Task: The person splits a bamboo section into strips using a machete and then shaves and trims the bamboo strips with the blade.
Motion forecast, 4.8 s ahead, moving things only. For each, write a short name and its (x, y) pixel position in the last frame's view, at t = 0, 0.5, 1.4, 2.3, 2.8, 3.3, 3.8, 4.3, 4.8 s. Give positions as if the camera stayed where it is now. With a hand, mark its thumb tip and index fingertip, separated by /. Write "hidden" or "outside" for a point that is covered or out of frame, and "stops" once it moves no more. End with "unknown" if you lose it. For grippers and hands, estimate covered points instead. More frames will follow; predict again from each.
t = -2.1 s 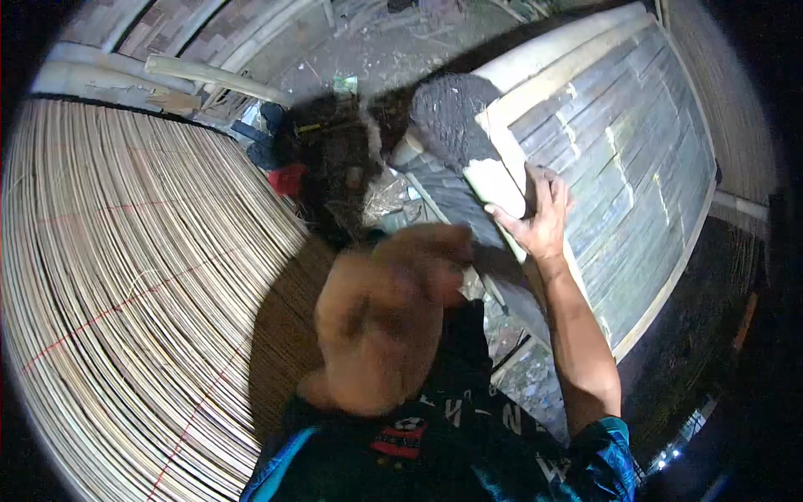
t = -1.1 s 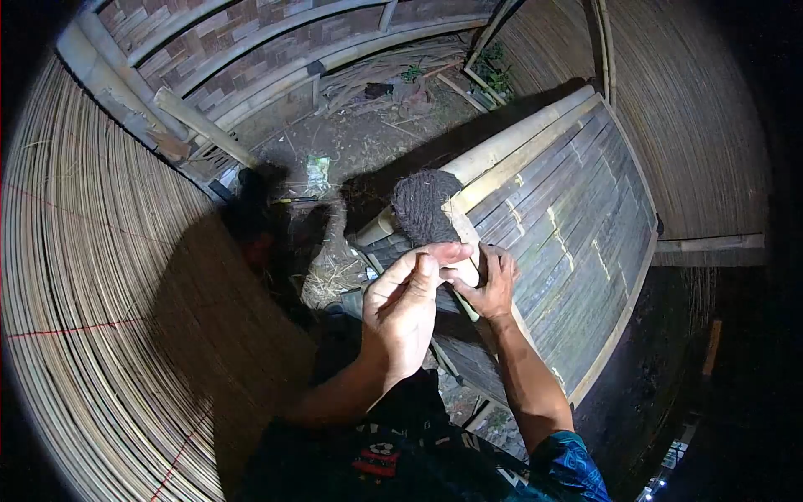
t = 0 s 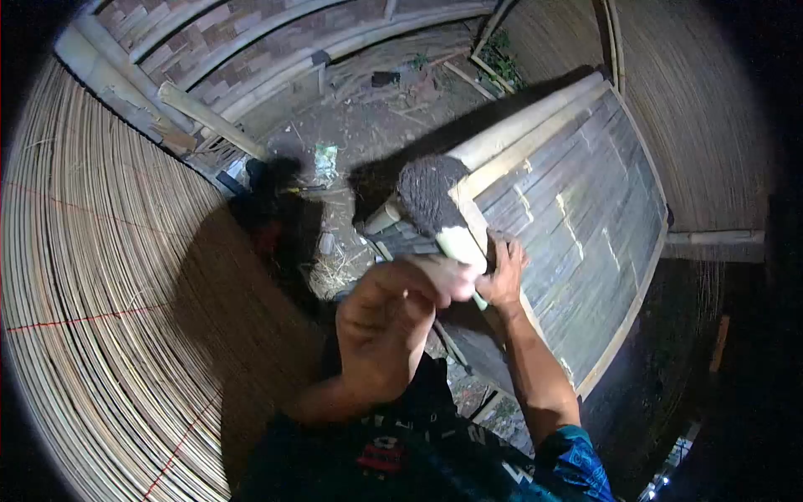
machete: hidden hidden hidden (268, 217) (270, 200) (293, 185) (251, 150) (292, 153) (614, 328)
black machete sheath: hidden hidden hidden (265, 213) (270, 189) (293, 176) (249, 139) (289, 136) (625, 315)
left hand: (420, 299)/(436, 291) (363, 250)/(374, 248) (270, 201)/(264, 203) (275, 218)/(274, 221) (281, 238)/(266, 235) (302, 233)/(291, 221) (274, 209)/(262, 204) (348, 241)/(326, 225) (553, 418)/(559, 393)
right hand: (461, 270)/(492, 231) (461, 267)/(487, 230) (397, 191)/(428, 159) (394, 193)/(432, 162) (408, 198)/(446, 165) (415, 197)/(446, 164) (412, 196)/(445, 161) (426, 216)/(460, 178) (579, 408)/(588, 381)

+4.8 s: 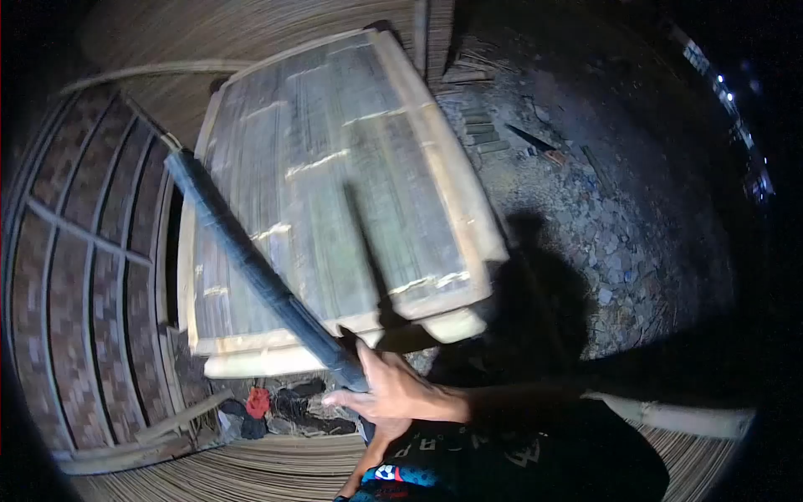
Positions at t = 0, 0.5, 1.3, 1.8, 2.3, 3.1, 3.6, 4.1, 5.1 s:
machete: (267, 282) (623, 243) (561, 177) (329, 242) (305, 278) hidden hidden (358, 295) (620, 125)
black machete sheath: (251, 264) (621, 241) (558, 165) (317, 237) (295, 274) hidden hidden (343, 298) (614, 121)
wooden plank with green paint: (388, 389) (388, 389) (388, 389) (388, 389) (388, 389) (409, 391) (423, 397) (464, 399) (573, 270)
left hand: (412, 387)/(380, 361) (530, 285)/(507, 265) (527, 290)/(504, 277) (519, 298)/(499, 288) (461, 337)/(463, 344) (413, 383)/(401, 402) (424, 394)/(422, 397) (439, 407)/(446, 398) (572, 276)/(560, 280)
right hand: (326, 404)/(340, 342) (602, 270)/(613, 262) (571, 237)/(579, 215) (396, 254)/(372, 228) (377, 280)/(350, 266) unknown

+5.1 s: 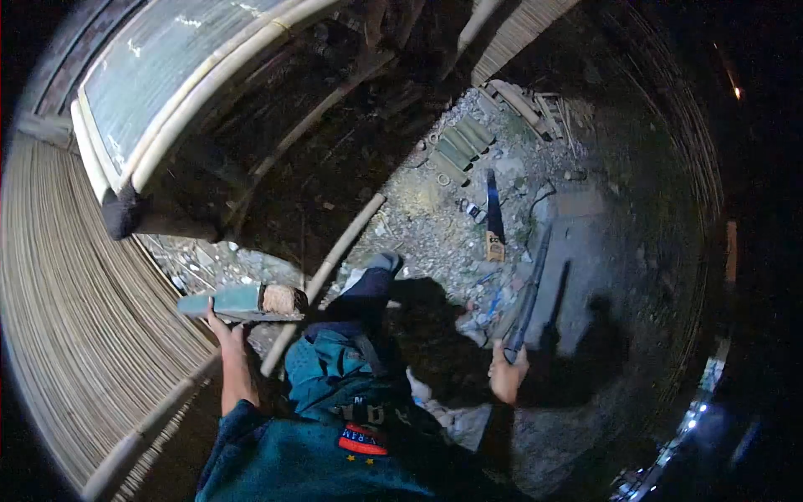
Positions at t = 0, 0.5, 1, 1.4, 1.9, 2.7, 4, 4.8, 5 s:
machete: (529, 295) (532, 222) (497, 196) (459, 199) (454, 203) (454, 203) (438, 217) (459, 190) (456, 185)
black machete sheath: (533, 282) (530, 216) (492, 194) (455, 194) (449, 196) (449, 196) (430, 215) (379, 304) (379, 304)
wooden plank with green paint: (241, 302) (388, 228) (424, 185) (406, 214) (408, 211) (418, 229) stops
bamboo section: (448, 169) (448, 169) (448, 169) (448, 169) (447, 167) (429, 220) (454, 224) (454, 224) (446, 220)
left hand: (209, 296)/(221, 290) (369, 211)/(377, 217) (440, 211)/(407, 206) (413, 239)/(391, 226) (415, 239)/(393, 226) (436, 218)/(423, 218) (430, 208)/(428, 214) (402, 252)/(396, 258) (440, 224)/(423, 227)
right hand: (501, 341)/(507, 343) (530, 264)/(538, 264) (508, 219)/(514, 208) (470, 222)/(473, 210) (459, 184)/(465, 176) (451, 226)/(451, 212) (471, 228)/(471, 220) (472, 223)/(471, 221) (471, 218)/(469, 218)

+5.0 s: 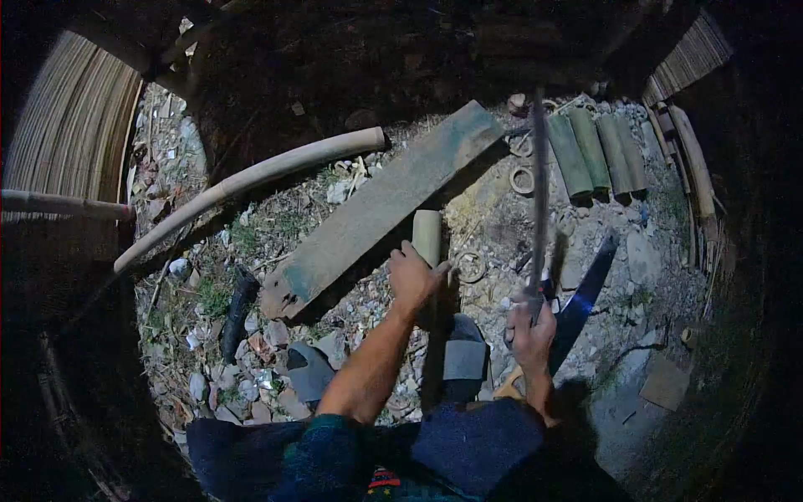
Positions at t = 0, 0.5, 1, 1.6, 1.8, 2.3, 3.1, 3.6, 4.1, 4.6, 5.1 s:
machete: (541, 207) (501, 116) (432, 106) (390, 169) (376, 167) (425, 237) (380, 169) (360, 166) (340, 167) (336, 197) (391, 210)
bamboo section: (427, 248) (356, 210) (342, 198) (359, 190) (355, 190) (368, 185) (369, 209) (368, 207) (353, 203) (332, 210) (362, 264)
left hand: (445, 266)/(408, 246) (400, 217)/(379, 169) (396, 210)/(376, 179) (297, 217)/(244, 192) (394, 193)/(383, 143) (372, 175)/(374, 131) (401, 225)/(374, 202) (385, 227)/(376, 198) (376, 226)/(356, 190) (326, 80)/(324, 27) (317, 205)/(321, 184)
right hand: (520, 304)/(516, 301) (537, 302)/(497, 282) (458, 265)/(457, 263) (420, 251)/(436, 252) (435, 267)/(437, 254) (448, 294)/(458, 286) (446, 283)/(450, 288) (420, 266)/(434, 276) (399, 263)/(416, 257) (390, 264)/(410, 261) (423, 258)/(441, 252)

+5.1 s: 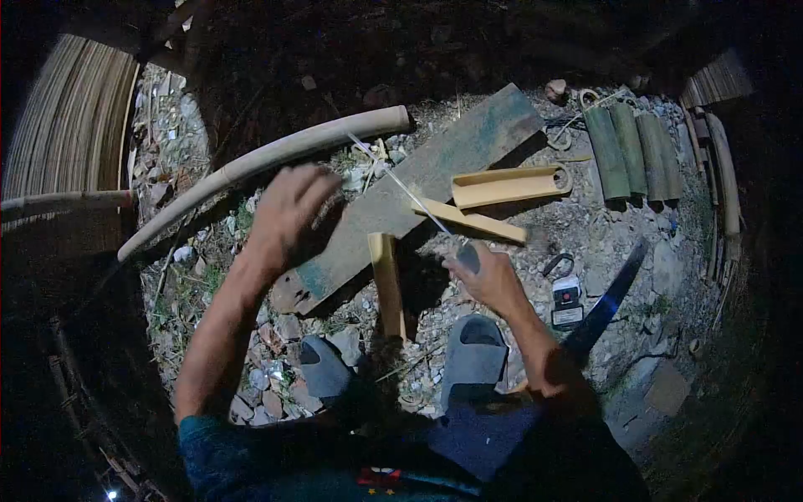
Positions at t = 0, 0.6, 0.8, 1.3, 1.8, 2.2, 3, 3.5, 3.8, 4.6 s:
machete: (414, 201) (463, 211) (476, 194) (399, 197) (396, 193) (378, 186) (444, 245) (436, 214) (358, 197) (353, 207)
bamboo section: (386, 284) (414, 288) (433, 262) (406, 236) (410, 237) (408, 236) (398, 244) (373, 232) (395, 247) (389, 248)
left hand: (332, 211)/(338, 187) (401, 311)/(412, 303) (409, 272)/(416, 254) (405, 246)/(413, 227) (415, 246)/(416, 229) (376, 232)/(347, 183) (405, 288)/(423, 274) (371, 243)/(372, 227) (382, 253)/(393, 228) (382, 256)/(386, 236)
right hand: (451, 265)/(470, 256) (482, 300)/(497, 295) (511, 311)/(508, 303) (469, 317)/(474, 305) (466, 312)/(476, 294) (457, 300)/(472, 284) (484, 310)/(492, 306) (484, 316)/(487, 305) (445, 325)/(451, 306) (434, 313)/(444, 299)

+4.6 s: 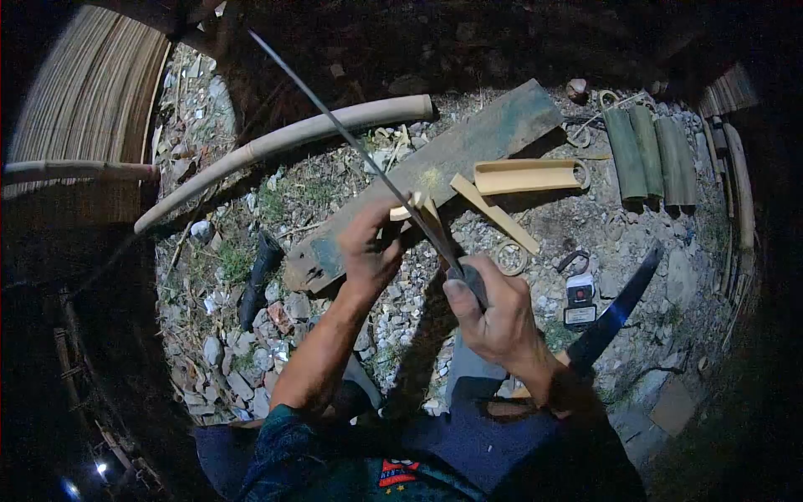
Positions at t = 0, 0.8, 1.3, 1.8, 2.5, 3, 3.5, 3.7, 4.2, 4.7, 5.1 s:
machete: (373, 167) (395, 215) (447, 207) (425, 190) (327, 241) (316, 264) (319, 254) (325, 243) (341, 246) (369, 244) (394, 252)
bamboo section: (405, 211) (375, 217) (458, 249) (433, 254) (348, 259) (342, 256) (339, 251) (340, 250) (328, 250) (348, 242) (350, 236)
left hand: (397, 227)/(403, 206) (366, 134)/(366, 102) (407, 256)/(396, 232) (425, 251)/(420, 230) (313, 260)/(328, 281) (306, 270)/(318, 284) (319, 260)/(317, 278) (321, 266)/(319, 279) (301, 271)/(298, 278) (313, 249)/(318, 273) (300, 229)/(312, 246)
right hand: (446, 277)/(457, 268) (428, 254)/(437, 229) (487, 286)/(495, 279) (469, 281)/(479, 268) (399, 300)/(408, 293) (388, 307)/(406, 298) (385, 296)/(404, 290) (388, 289)/(409, 287) (396, 291)/(411, 288) (417, 282)/(433, 284) (440, 301)/(458, 300)

